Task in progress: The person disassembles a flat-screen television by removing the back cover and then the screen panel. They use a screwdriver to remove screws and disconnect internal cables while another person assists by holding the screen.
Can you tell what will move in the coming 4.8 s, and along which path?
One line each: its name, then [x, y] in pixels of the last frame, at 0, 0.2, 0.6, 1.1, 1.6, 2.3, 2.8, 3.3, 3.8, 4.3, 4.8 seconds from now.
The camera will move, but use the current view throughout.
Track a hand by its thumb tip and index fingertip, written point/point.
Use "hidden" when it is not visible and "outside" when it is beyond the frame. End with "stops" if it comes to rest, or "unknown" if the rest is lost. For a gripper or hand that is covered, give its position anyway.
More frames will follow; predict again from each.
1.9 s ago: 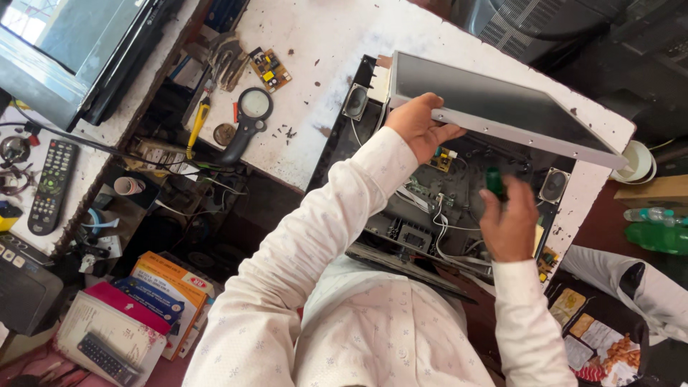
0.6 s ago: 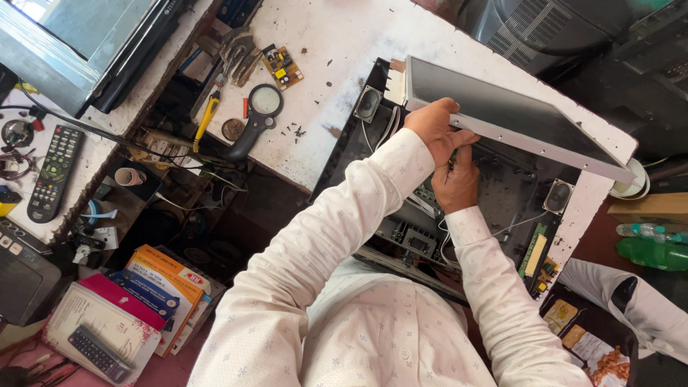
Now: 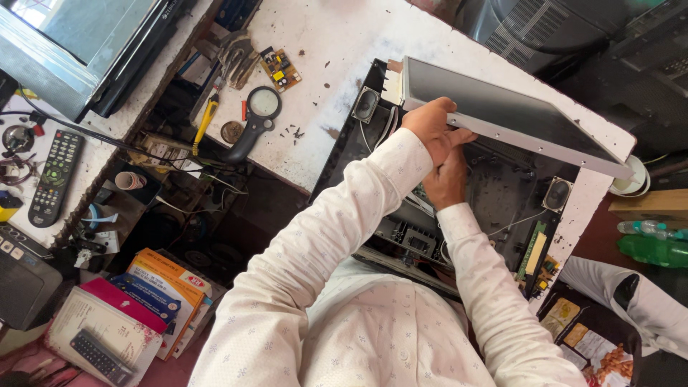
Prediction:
green-handled screwdriver: [404, 150] [389, 147] [369, 143] stops
right hand: [423, 150]/[436, 132] [410, 150]/[426, 133] [396, 155]/[406, 138] [390, 163]/[403, 142] [409, 140]/[419, 122] [417, 141]/[427, 125] [399, 153]/[408, 138] [409, 151]/[419, 137] [413, 156]/[423, 142] [382, 147]/[382, 131] [371, 138]/[367, 134]

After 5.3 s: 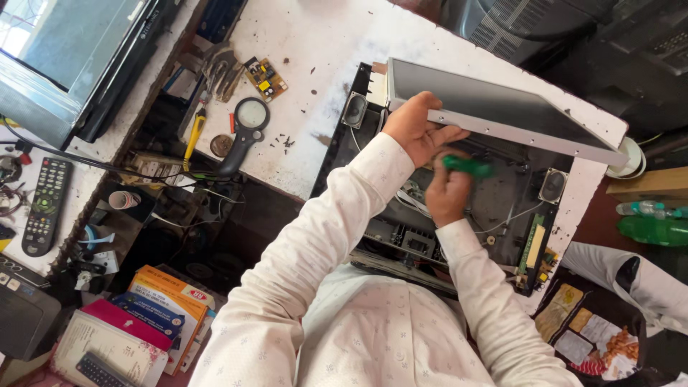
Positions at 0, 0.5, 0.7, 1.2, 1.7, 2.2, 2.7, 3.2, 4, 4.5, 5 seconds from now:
green-handled screwdriver: [455, 162] [442, 147] [443, 147] [438, 151] [439, 151] [447, 147] [455, 160] [562, 214] [544, 184] [525, 188] [525, 188]
left hand: [437, 97]/[445, 107] [436, 98]/[441, 108] [436, 99]/[441, 109] [434, 99]/[439, 110] [436, 100]/[439, 111] [437, 101]/[440, 110] [435, 101]/[442, 110] [434, 106]/[443, 115] [432, 107]/[443, 120] [428, 107]/[441, 119] [423, 106]/[435, 118]
right hand: [432, 159]/[435, 152] [425, 145]/[430, 140] [424, 145]/[432, 140] [418, 145]/[430, 144] [416, 145]/[431, 136] [416, 144]/[430, 136] [440, 156]/[445, 150] [530, 202]/[545, 200] [536, 198]/[538, 188] [482, 172]/[487, 163] [455, 158]/[460, 153]

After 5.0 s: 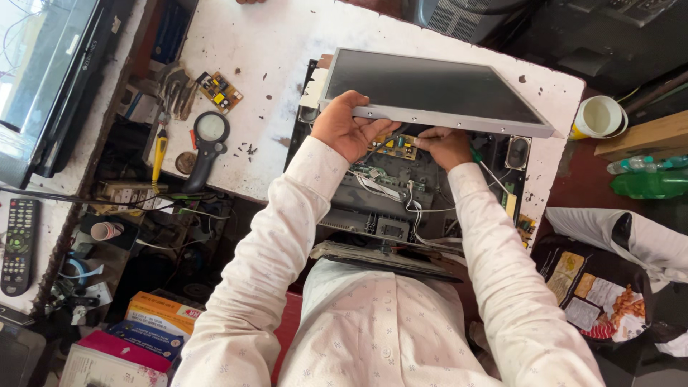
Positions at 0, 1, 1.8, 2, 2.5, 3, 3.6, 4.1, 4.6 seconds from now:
right hand: [417, 143]/[422, 137] [421, 142]/[417, 139] [420, 150]/[410, 146] [420, 148]/[412, 142] [420, 151]/[413, 146] [405, 167]/[414, 143] [405, 167]/[413, 149] [417, 160]/[412, 151] [423, 162]/[412, 153]

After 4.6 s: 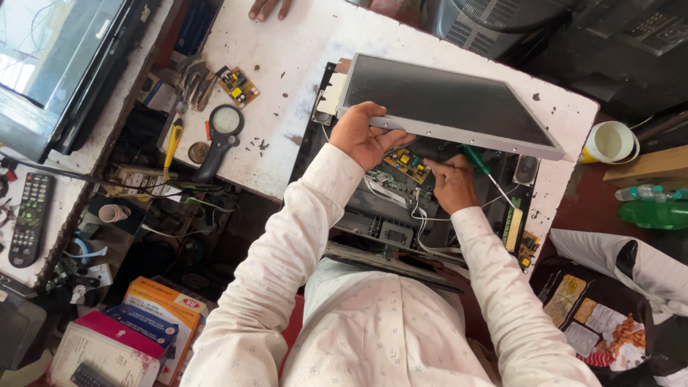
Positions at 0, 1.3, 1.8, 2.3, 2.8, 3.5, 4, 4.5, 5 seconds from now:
silver-framed LCD screen panel: [443, 104] [442, 102] [438, 105] [438, 106] [440, 106] [451, 105] [449, 109] [447, 108] [458, 109]
small yellow-brown power circuit board: [409, 163] [394, 162] [394, 161] [394, 161] [394, 160] [406, 154] [397, 152] [506, 206] [540, 195]
right hand: [435, 172]/[425, 162] [396, 159]/[399, 155] [378, 152]/[377, 132] [378, 149]/[379, 132] [387, 148]/[392, 137] [417, 180]/[429, 159] [404, 167]/[413, 137] [511, 218]/[531, 209] [552, 215]/[579, 218]

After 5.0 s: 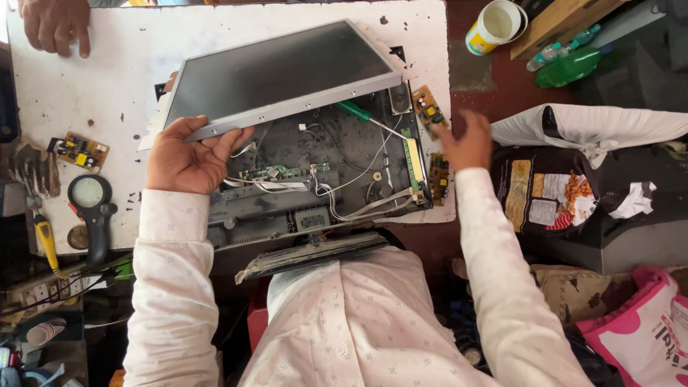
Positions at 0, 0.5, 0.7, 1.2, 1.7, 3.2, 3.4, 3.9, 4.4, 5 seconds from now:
silver-framed LCD screen panel: [279, 80] [277, 79] [273, 77] [269, 79] [269, 76] [254, 78] [250, 76] stops
small yellow-brown power circuit board: [437, 178] [448, 173] [455, 149] [273, 140] [274, 140] [275, 147] [273, 139] [262, 144] [258, 141] [255, 144]
left hand: [199, 120]/[223, 117] [195, 114]/[217, 112] [196, 114]/[221, 113] [198, 111]/[225, 110] [209, 110]/[236, 112] [176, 103]/[203, 101] stops
right hand: [438, 130]/[462, 120] [442, 188]/[457, 180] [440, 175]/[454, 161] [286, 152]/[271, 126] [306, 135]/[310, 119] [273, 166]/[291, 139] [281, 154]/[287, 130] [282, 152]/[269, 130] stops

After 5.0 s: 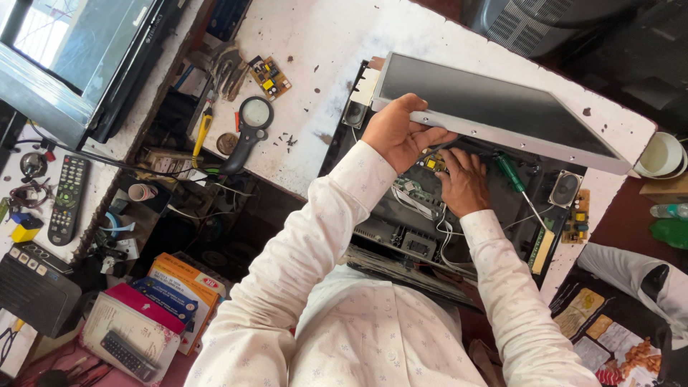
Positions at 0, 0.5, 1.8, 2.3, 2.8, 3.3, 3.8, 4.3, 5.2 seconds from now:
green-handled screwdriver: [521, 191] [521, 191] [521, 191] [521, 191] [521, 191] [521, 191] [520, 183] [535, 178] [508, 191]
small yellow-brown power circuit board: [433, 161] [431, 163] [427, 162] [427, 162] [431, 163] [438, 166] [450, 162] [435, 156] [430, 155]
left hand: [416, 98]/[429, 107] [417, 96]/[430, 104] [418, 91]/[428, 101] [415, 92]/[427, 102] [415, 94]/[427, 104] [416, 98]/[430, 108] [407, 114]/[423, 125] [437, 171]/[447, 153] [433, 166]/[441, 146]
right hand: [438, 176]/[443, 153] [434, 176]/[439, 153] [432, 177]/[438, 152] [433, 176]/[439, 152] [432, 178]/[444, 151] [445, 182]/[464, 152] [504, 185]/[509, 178] [518, 181]/[530, 173] [492, 193]/[504, 195]

